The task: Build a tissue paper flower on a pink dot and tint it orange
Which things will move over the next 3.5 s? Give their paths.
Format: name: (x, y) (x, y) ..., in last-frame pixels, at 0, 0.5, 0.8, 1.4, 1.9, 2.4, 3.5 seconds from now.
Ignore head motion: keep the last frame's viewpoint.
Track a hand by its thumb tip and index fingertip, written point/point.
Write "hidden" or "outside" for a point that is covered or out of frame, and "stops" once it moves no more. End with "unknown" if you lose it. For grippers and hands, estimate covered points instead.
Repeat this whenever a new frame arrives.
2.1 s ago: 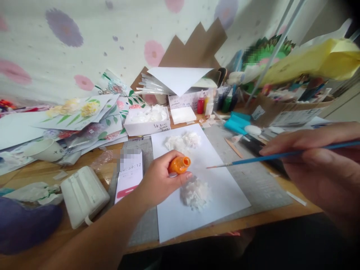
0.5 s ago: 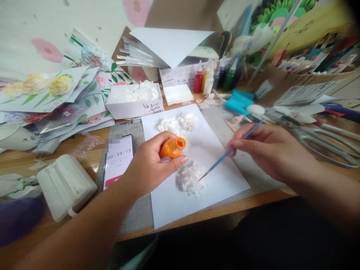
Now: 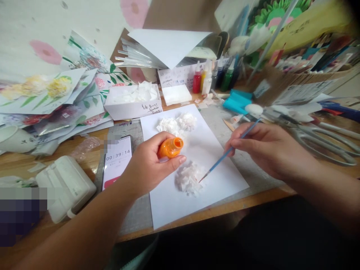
small orange paint bottle: (170, 148) (170, 148) (170, 148) (169, 148) (169, 148) (169, 148) (176, 154)
thin blue paintbrush: (229, 150) (226, 144) (228, 144) (240, 144) (238, 147) (241, 147) (285, 130)
left hand: (184, 157)/(178, 149) (184, 157)/(177, 150) (184, 156)/(177, 150) (183, 156)/(176, 149) (183, 156)/(176, 150) (183, 157)/(176, 151) (186, 161)/(183, 155)
right hand: (231, 142)/(232, 144) (229, 137)/(232, 138) (229, 137)/(233, 138) (235, 145)/(236, 145) (235, 147)/(234, 147) (237, 146)/(237, 146) (282, 128)/(290, 126)

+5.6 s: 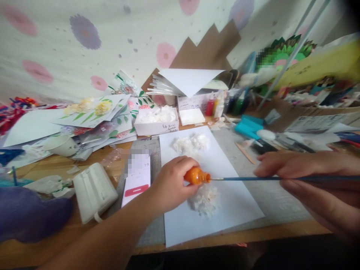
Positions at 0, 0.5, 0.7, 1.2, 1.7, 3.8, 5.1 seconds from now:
thin blue paintbrush: (281, 178) (295, 169) (288, 164) (249, 169) (251, 170) (264, 174) (250, 175)
right hand: (280, 189)/(282, 183) (284, 169)/(291, 170) (280, 161)/(283, 162) (246, 168)/(248, 168) (249, 168)/(251, 168) (274, 166)/(273, 169) (250, 169)/(252, 170)

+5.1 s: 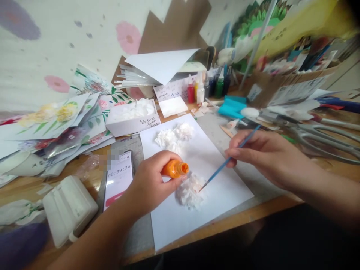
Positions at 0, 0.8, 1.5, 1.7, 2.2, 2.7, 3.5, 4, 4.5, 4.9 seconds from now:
thin blue paintbrush: (229, 158) (227, 159) (234, 156) (235, 155) (231, 158) (230, 159) (265, 148) (264, 143) (240, 157) (238, 155)
right hand: (228, 152)/(231, 153) (225, 155)/(229, 155) (234, 150)/(238, 149) (233, 149)/(237, 149) (229, 155)/(234, 153) (230, 152)/(235, 151) (259, 149)/(260, 150) (264, 137)/(267, 138) (236, 151)/(241, 153) (237, 149)/(240, 151)

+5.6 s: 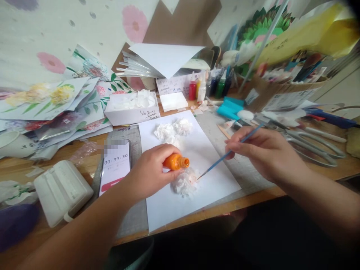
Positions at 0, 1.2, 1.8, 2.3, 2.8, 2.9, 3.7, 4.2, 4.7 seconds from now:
thin blue paintbrush: (229, 152) (225, 151) (224, 147) (221, 146) (224, 147) stops
right hand: (228, 146)/(232, 148) (227, 143)/(231, 145) (227, 139)/(229, 141) (223, 139)/(226, 142) (226, 139)/(230, 141) (228, 139)/(231, 141) (228, 142)/(232, 145) (228, 141)/(232, 143) (228, 139)/(234, 142)

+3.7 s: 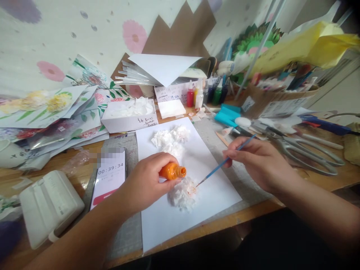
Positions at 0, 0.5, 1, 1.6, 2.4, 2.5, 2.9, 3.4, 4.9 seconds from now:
thin blue paintbrush: (226, 160) (225, 160) (225, 158) (242, 158) (237, 154) (234, 155) (242, 155) (233, 158) (229, 158)
right hand: (227, 152)/(231, 155) (227, 151)/(232, 153) (227, 149)/(233, 152) (242, 156)/(242, 157) (244, 143)/(246, 146) (240, 147)/(240, 149) (244, 147)/(243, 149) (233, 152)/(233, 153) (230, 151)/(231, 154)

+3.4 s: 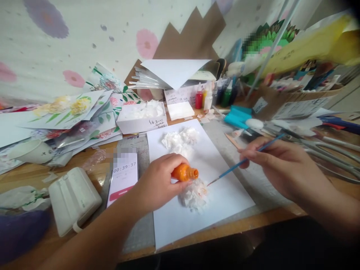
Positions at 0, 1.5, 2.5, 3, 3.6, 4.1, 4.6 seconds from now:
thin blue paintbrush: (246, 160) (241, 159) (248, 161) (256, 152) (253, 153) (240, 161) (236, 162)
right hand: (246, 153)/(247, 155) (243, 153)/(244, 156) (251, 154)/(252, 154) (265, 139)/(262, 144) (262, 139)/(261, 146) (239, 148)/(243, 154) (235, 149)/(239, 156)

